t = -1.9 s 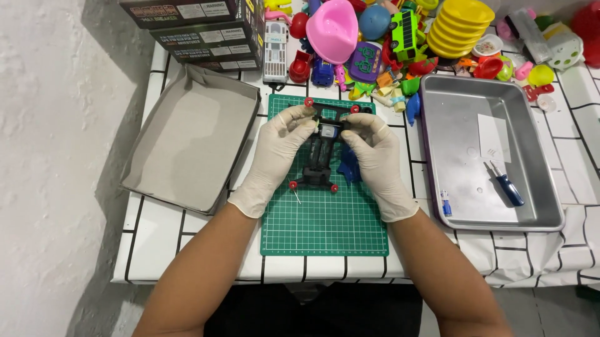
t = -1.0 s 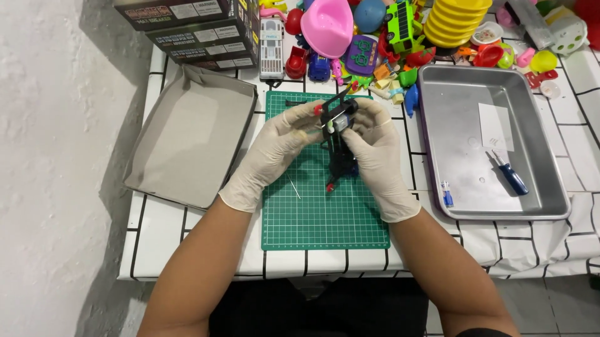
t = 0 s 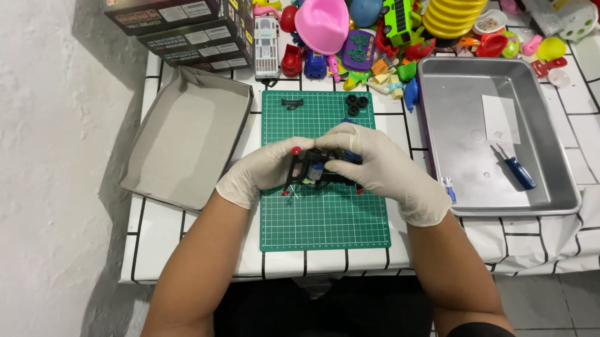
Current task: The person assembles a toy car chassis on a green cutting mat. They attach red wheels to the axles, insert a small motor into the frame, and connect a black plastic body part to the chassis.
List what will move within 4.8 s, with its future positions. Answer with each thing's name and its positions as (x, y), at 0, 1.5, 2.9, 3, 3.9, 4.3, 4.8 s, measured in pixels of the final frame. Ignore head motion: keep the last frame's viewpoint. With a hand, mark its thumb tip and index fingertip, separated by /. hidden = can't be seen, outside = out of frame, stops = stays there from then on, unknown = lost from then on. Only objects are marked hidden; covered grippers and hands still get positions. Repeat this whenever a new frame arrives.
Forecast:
black toy car chassis with red rollers: (317, 170) (294, 102) (303, 100) (303, 100) (304, 101) (308, 102) (309, 102)
small black wheel: (352, 110) (337, 122) (327, 129) (327, 129) (330, 131) stops
left hand: (315, 141)/(329, 150) (290, 115)/(293, 82) (313, 122)/(301, 85) (313, 121)/(300, 83) (313, 122)/(300, 82) (315, 124)/(303, 82) (316, 125)/(305, 83)
right hand: (327, 165)/(312, 145) (338, 128)/(330, 110) (331, 127)/(330, 117) (332, 128)/(329, 117) (332, 135)/(331, 120) (334, 136)/(332, 123) (331, 139)/(333, 125)

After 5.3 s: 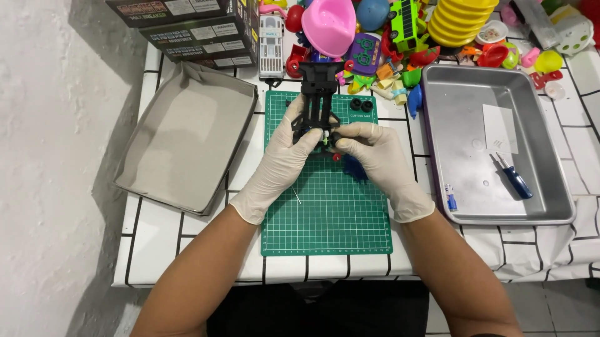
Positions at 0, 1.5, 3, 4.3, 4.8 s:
black toy car chassis with red rollers: (318, 105) (315, 111) (314, 114) (336, 147) (337, 150)
small black wheel: (336, 139) (341, 136) (340, 137) (349, 178) (345, 179)
left hand: (326, 130)/(317, 88) (324, 130)/(317, 104) (327, 131)/(318, 108) (344, 165)/(340, 128) (345, 157)/(342, 133)
right hand: (333, 144)/(336, 130) (357, 124)/(354, 135) (351, 128)/(351, 125) (347, 134)/(354, 111) (346, 135)/(350, 115)

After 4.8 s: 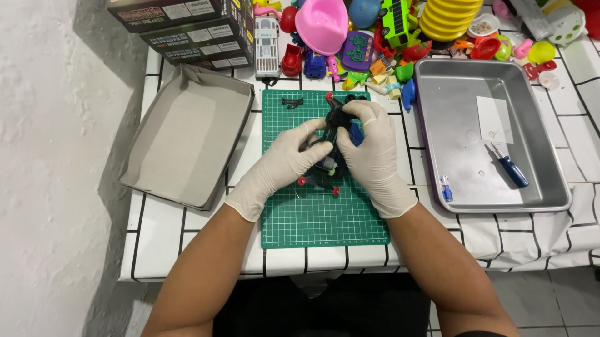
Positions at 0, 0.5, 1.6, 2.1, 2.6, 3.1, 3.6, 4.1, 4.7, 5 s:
black toy car chassis with red rollers: (331, 142) (323, 144) (317, 169) (322, 170) stops
small black wheel: (341, 170) (338, 171) (341, 187) stops
small black wheel: (350, 98) (350, 98) (350, 98) (350, 98) (350, 98) (350, 98) (350, 98) (350, 98) (338, 90) (311, 104)
thin metal axle rod: (296, 194) (296, 194) (296, 194) (306, 171) (318, 145) (331, 115) (321, 115) (377, 85) (362, 92) (333, 110)
left hand: (339, 149)/(337, 126) (265, 98)/(269, 81) (280, 102)/(285, 85) (273, 101)/(279, 85) (269, 98)/(275, 82) (307, 115)/(316, 115) (324, 122)/(321, 128) (345, 106)/(347, 92) (340, 99)/(345, 80) (316, 107)/(318, 90)
right hand: (341, 129)/(344, 109) (330, 126)/(326, 104) (322, 151)/(311, 133) (286, 175)/(298, 176) (290, 174)/(297, 164) (331, 107)/(334, 111) (320, 114)/(324, 112) (389, 83)/(389, 78) (376, 91)/(372, 89) (341, 112)/(333, 105)

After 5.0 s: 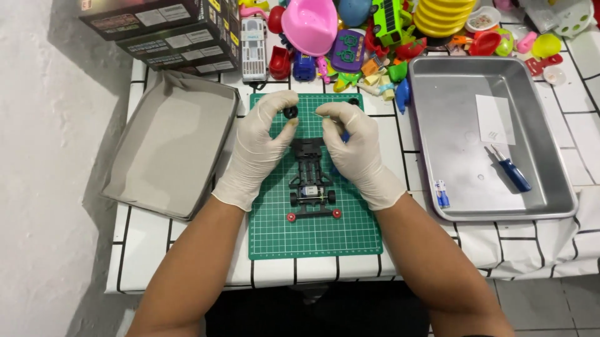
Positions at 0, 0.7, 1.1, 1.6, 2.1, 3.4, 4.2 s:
black toy car chassis with red rollers: (310, 176) (310, 176) (310, 176) (310, 176) (310, 176) (309, 175) (299, 156)
small black wheel: (331, 197) (331, 197) (331, 197) (331, 197) (331, 197) (331, 196) (321, 176)
small black wheel: (291, 111) (291, 120) (290, 121) (299, 125) (304, 121) (349, 101) (345, 113)
thin metal axle rod: (318, 115) (303, 122) (303, 123) (311, 126) (324, 118) (328, 108) (322, 124)
left hand: (296, 114)/(297, 96) (295, 122)/(302, 108) (295, 124)/(303, 105) (301, 132)/(311, 109) (312, 126)/(319, 104) (304, 156)/(305, 137) (290, 141)/(293, 115)
right hand: (325, 118)/(316, 111) (313, 127)/(308, 122) (314, 126)/(308, 122) (321, 127)/(312, 128) (321, 120)/(316, 107) (345, 106)/(342, 91) (342, 119)/(334, 110)

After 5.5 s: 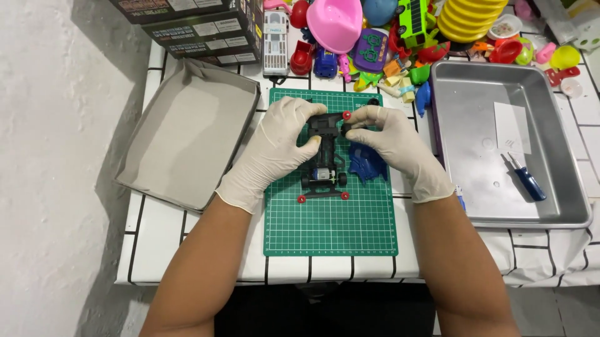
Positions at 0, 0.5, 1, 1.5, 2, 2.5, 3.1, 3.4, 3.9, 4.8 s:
black toy car chassis with red rollers: (323, 154) (321, 156) (322, 151) (348, 135) (417, 91) (399, 98) (339, 131) (336, 131) (337, 130) (343, 130)
small black wheel: (342, 179) (339, 181) (340, 176) (367, 164) (410, 130) (397, 136) (354, 162) (350, 162) (353, 160) (364, 160)
small black wheel: (347, 129) (347, 130) (345, 127) (369, 106) hidden hidden hidden hidden hidden hidden
small black wheel: (373, 102) (373, 102) hidden hidden hidden hidden (320, 99) (315, 99) (317, 102) (319, 109)
left hand: (318, 138)/(326, 111) (315, 138)/(326, 111) (316, 133)/(325, 106) (304, 111)/(307, 68) (373, 112)/(373, 105) (370, 109)/(375, 99) (324, 107)/(319, 83) (316, 102)/(313, 81) (322, 107)/(318, 88) (326, 117)/(318, 99)
right hand: (342, 137)/(343, 121) (343, 138)/(344, 123) (336, 140)/(344, 121) (359, 111)/(373, 104) (438, 73)/(448, 78) (417, 78)/(428, 81) (354, 106)/(368, 100) (350, 110)/(364, 104) (348, 108)/(363, 104) (349, 108)/(368, 99)

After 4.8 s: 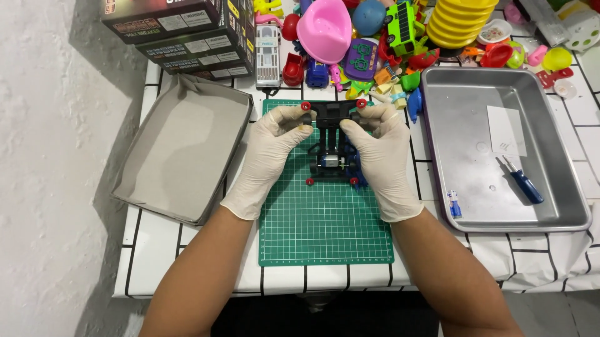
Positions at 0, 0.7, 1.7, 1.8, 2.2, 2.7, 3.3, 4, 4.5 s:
black toy car chassis with red rollers: (331, 140) (328, 142) (331, 140) (332, 140) (322, 131) (322, 131) (321, 130) (316, 144) (313, 157)
small black wheel: (352, 169) (348, 171) (346, 168) (346, 169) (339, 160) (340, 160) (339, 158) (333, 168) (334, 178)
small black wheel: hidden hidden hidden hidden (344, 106) (345, 106) (344, 104) (330, 122) (327, 135)
small black wheel: (307, 120) (307, 120) (314, 113) (314, 114) (302, 105) (303, 104) (300, 103) (297, 119) hidden
left hand: (316, 127)/(307, 110) (317, 127)/(309, 113) (332, 131)/(322, 108) (334, 135)/(332, 126) (318, 125)/(317, 122) (319, 126)/(317, 122) (316, 124)/(314, 120) (313, 139)/(306, 134) (304, 152)/(300, 150)
right hand: (338, 119)/(357, 109) (339, 123)/(356, 114) (341, 115)/(357, 107) (341, 116)/(355, 107) (347, 111)/(343, 116) (354, 125)/(363, 100) (360, 131)/(357, 108) (375, 130)/(372, 116) (376, 131)/(371, 120)

